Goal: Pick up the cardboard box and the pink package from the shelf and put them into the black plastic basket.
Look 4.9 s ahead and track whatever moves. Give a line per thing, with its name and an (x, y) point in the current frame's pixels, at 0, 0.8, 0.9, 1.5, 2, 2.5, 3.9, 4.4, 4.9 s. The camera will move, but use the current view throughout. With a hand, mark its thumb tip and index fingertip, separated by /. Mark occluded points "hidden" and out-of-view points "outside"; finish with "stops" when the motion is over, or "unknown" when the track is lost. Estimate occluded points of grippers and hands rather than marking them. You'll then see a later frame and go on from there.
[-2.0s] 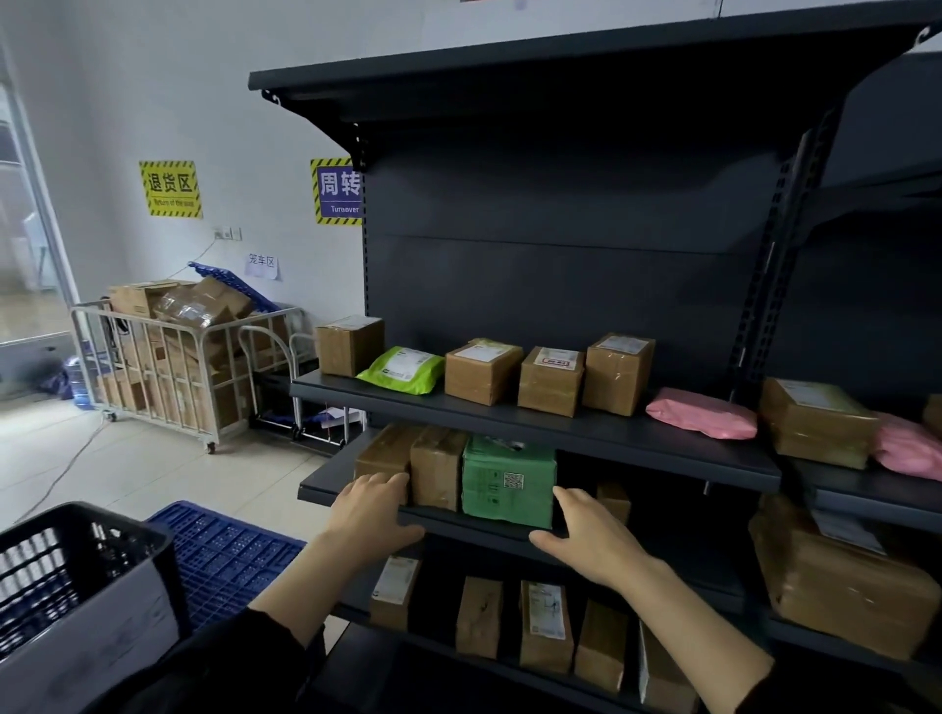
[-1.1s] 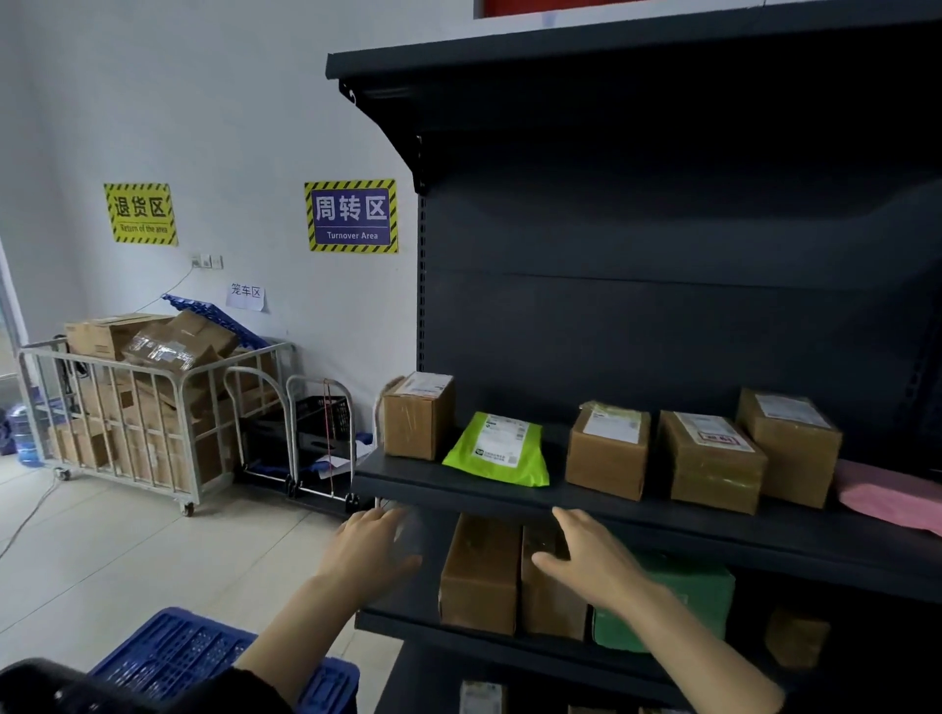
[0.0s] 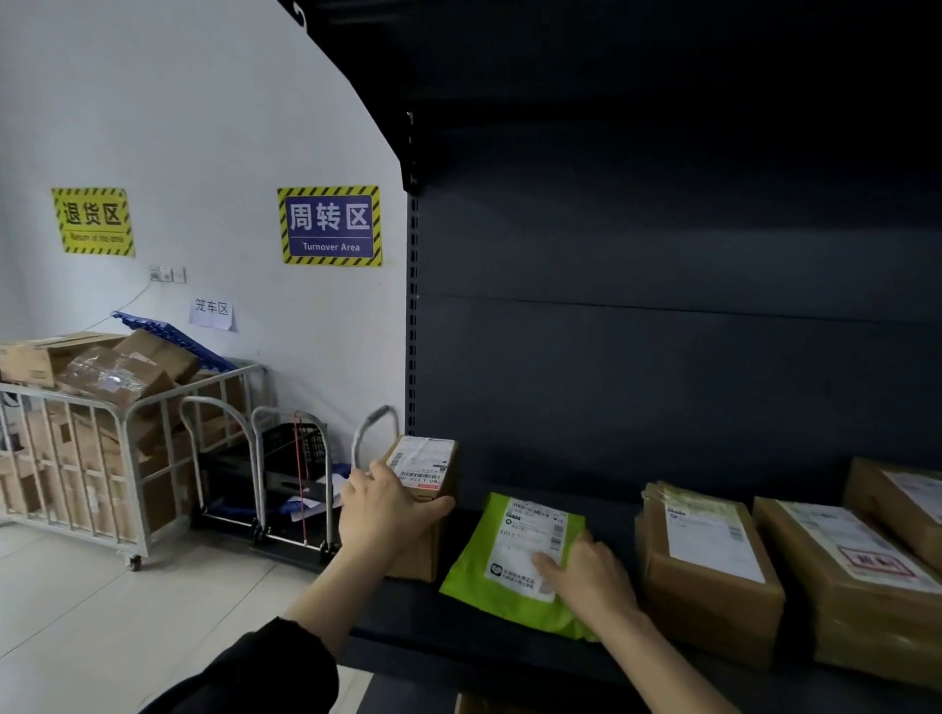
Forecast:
lime green mailer bag: (523, 559) (524, 500) (525, 500) (513, 563) stops
cardboard box with red-bordered sticker: (854, 581) (854, 581) (854, 581) (854, 581) (854, 581) (854, 581) (927, 569) outside (904, 562)
left hand: (451, 494)/(377, 464) (433, 547)/(362, 472) (434, 546)/(364, 469) (446, 503)/(385, 466) (513, 516)/(481, 472) (644, 525)/(603, 492) (701, 533)/(640, 487) outside/(864, 542) (916, 579)/(854, 556)
right hand: (532, 551)/(567, 551) (571, 504)/(573, 501) (575, 503)/(577, 500) (569, 549)/(568, 544) (593, 529)/(609, 490) (856, 550)/(895, 528) (937, 656)/outside outside outside

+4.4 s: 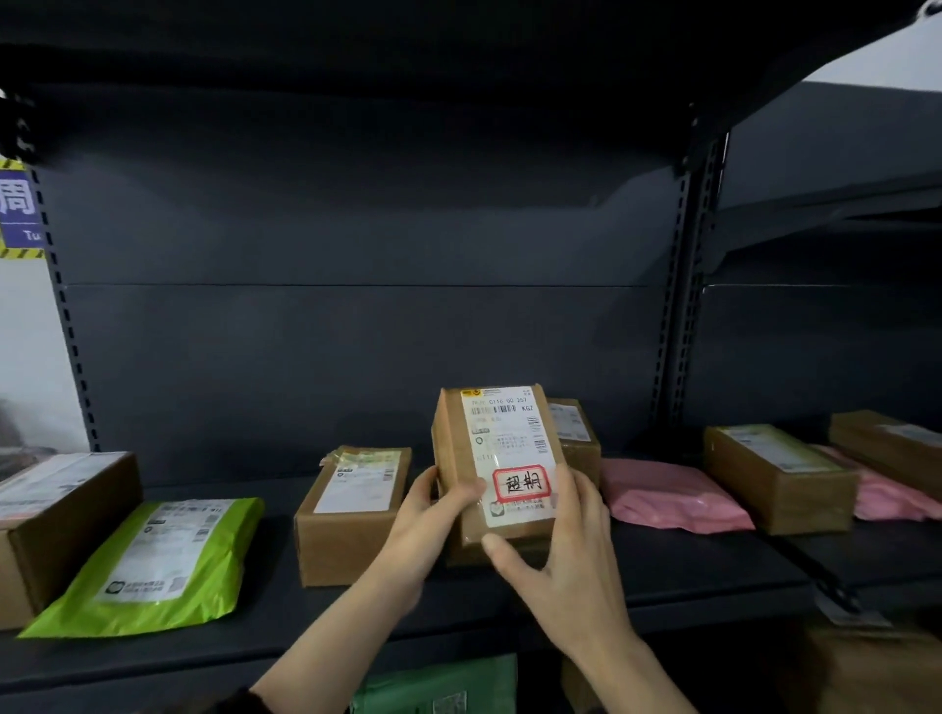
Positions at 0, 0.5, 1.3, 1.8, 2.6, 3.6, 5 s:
cardboard box with red-bordered sticker: (496, 468) (493, 474) (471, 460) (474, 478) (475, 460) (568, 493) (683, 478)
tall cardboard box with white label: (574, 439) (574, 439) (549, 459) (558, 447) stops
flat pink mailer bag: (670, 496) (670, 496) (670, 496) (670, 496) (672, 493) (712, 471) (821, 533)
cardboard box with yellowish tape: (777, 476) (777, 476) (777, 476) (777, 476) (777, 476) (777, 476) (824, 471)
left hand: (490, 486)/(454, 464) (475, 485)/(459, 477) (459, 449)/(449, 453) (463, 475)/(452, 474) (457, 464)/(455, 466) (548, 504)/(559, 508) (664, 477)/(657, 470)
right hand: (484, 541)/(555, 451) (614, 490)/(631, 461) (569, 431)/(560, 439) (594, 475)/(588, 438) (638, 489)/(642, 459) (732, 466)/(727, 462) (810, 495)/(800, 467)

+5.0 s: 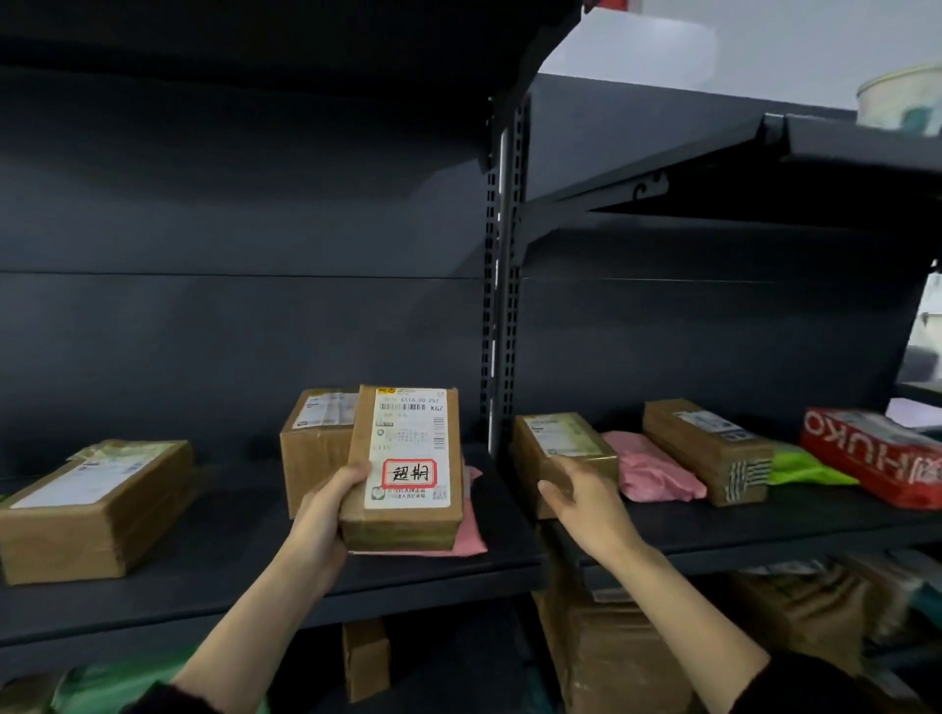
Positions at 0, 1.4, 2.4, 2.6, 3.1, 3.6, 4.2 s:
cardboard box with red-bordered sticker: (405, 465) (468, 452) (511, 437) (512, 436) (532, 435) (504, 448) (484, 453)
pink package with red-bordered sticker: (651, 468) (651, 468) (627, 463) (629, 449) (641, 422) (596, 421) (561, 433)
left hand: (371, 464)/(382, 458) (451, 458)/(449, 455) (492, 443)/(489, 442) (494, 441)/(492, 441) (514, 439)/(510, 438) (493, 456)/(481, 453) (470, 462)/(459, 462)
right hand: (540, 479)/(548, 452) (586, 484)/(598, 454) (637, 473)/(622, 456) (665, 431)/(655, 440) (688, 415)/(688, 415) (639, 413)/(636, 416) (615, 416)/(606, 432)

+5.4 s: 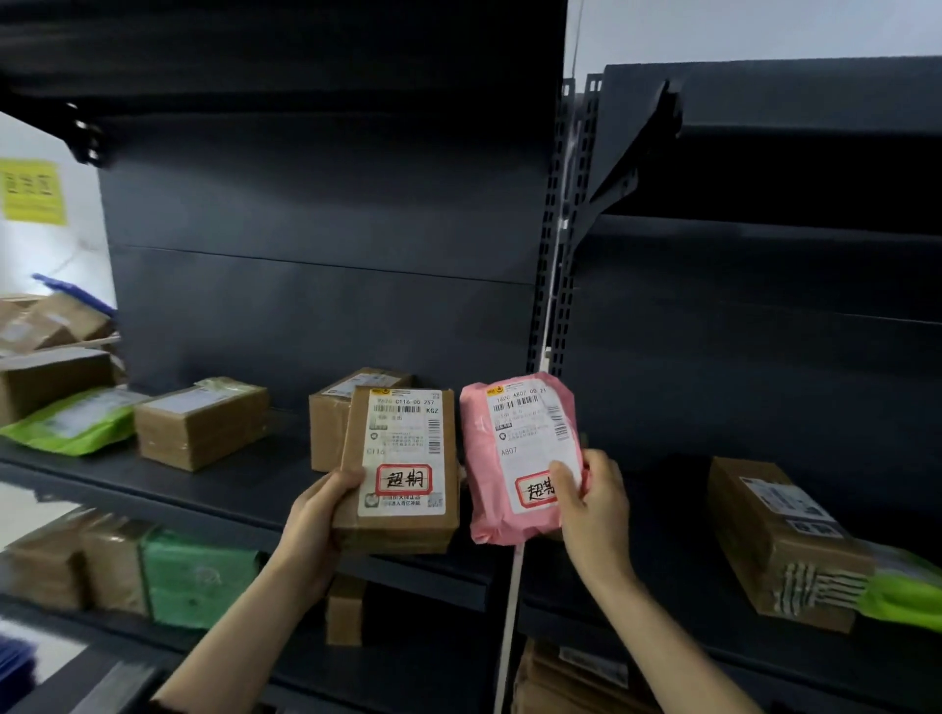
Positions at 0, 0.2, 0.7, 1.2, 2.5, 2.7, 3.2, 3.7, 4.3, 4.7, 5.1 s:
cardboard box with red-bordered sticker: (400, 465) (336, 470) outside outside outside outside outside outside outside outside outside
pink package with red-bordered sticker: (521, 456) (465, 457) (149, 478) outside outside outside outside outside outside outside outside
left hand: (365, 472)/(379, 469) (302, 482)/(315, 476) outside outside outside outside outside outside outside outside outside
right hand: (557, 460)/(562, 462) (502, 457)/(506, 458) (205, 474)/(213, 482) outside outside outside outside outside outside outside outside

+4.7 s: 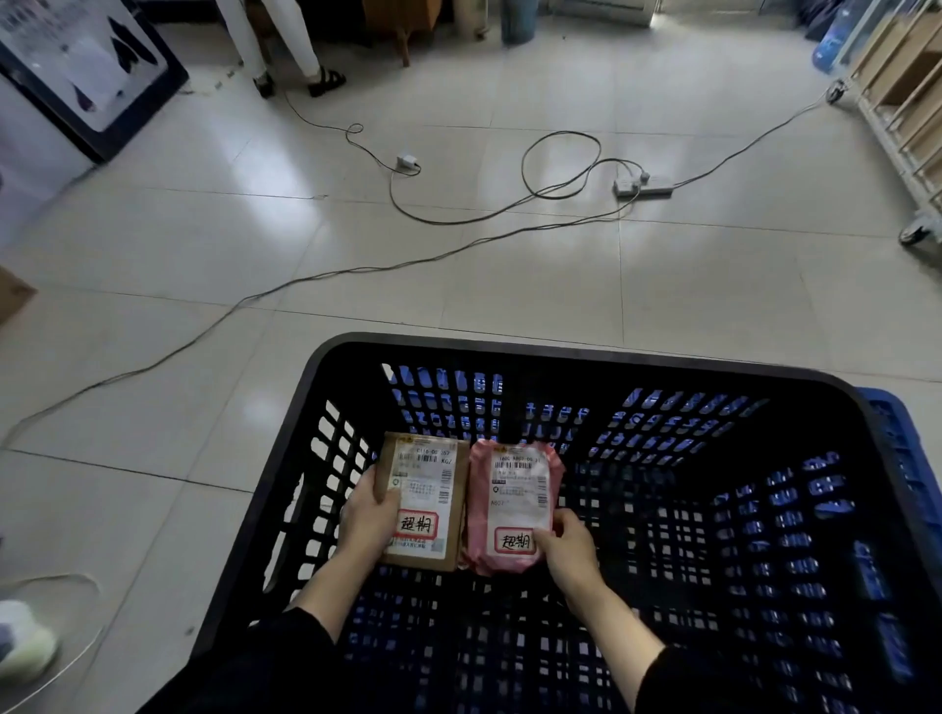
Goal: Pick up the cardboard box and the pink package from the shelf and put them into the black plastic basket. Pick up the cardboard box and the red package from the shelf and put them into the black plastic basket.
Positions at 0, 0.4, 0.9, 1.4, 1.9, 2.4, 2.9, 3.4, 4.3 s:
cardboard box with red-bordered sticker: (421, 498) (427, 502) (400, 552) (400, 552) hidden hidden hidden hidden hidden
left hand: (392, 485)/(392, 468) (420, 473)/(391, 446) (453, 491)/(414, 424) outside/(708, 515) unknown
right hand: (536, 531)/(534, 518) (550, 525)/(570, 509) (620, 523)/(659, 483) outside unknown

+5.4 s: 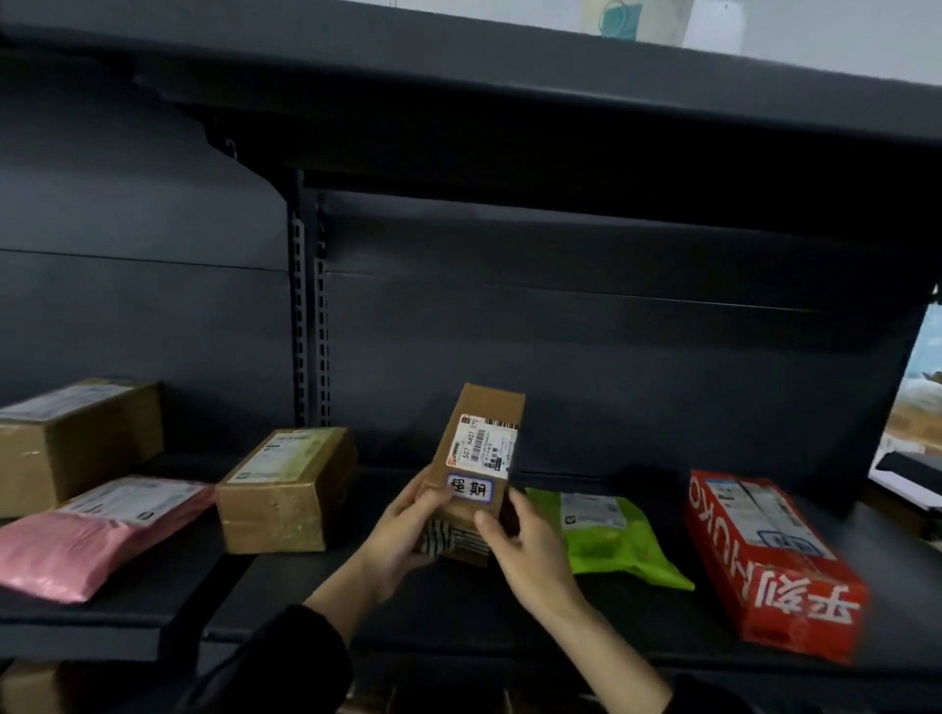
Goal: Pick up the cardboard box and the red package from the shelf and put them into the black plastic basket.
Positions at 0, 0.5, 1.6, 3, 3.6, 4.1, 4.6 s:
narrow cardboard box with striped tape: (474, 468) (439, 469) (448, 453) (645, 469) (677, 473) (687, 471) (651, 503)
lime green mailer bag: (606, 534) (590, 531) (562, 488) (511, 525) stops
red box with white lettering: (770, 559) (770, 559) (770, 559) (763, 552) (804, 486) (815, 470) (776, 547)
left hand: (456, 489)/(453, 470) (416, 505)/(397, 472) (429, 486)/(422, 460) (643, 499)/(609, 476) (686, 504)/(639, 484) (699, 509)/(646, 482) (666, 543)/(613, 517)
right hand: (475, 509)/(481, 484) (610, 509)/(640, 499) (591, 503)/(582, 488) (729, 555)/(827, 524) (804, 563)/(888, 499) (814, 565)/(906, 495) (797, 608)/(856, 542)

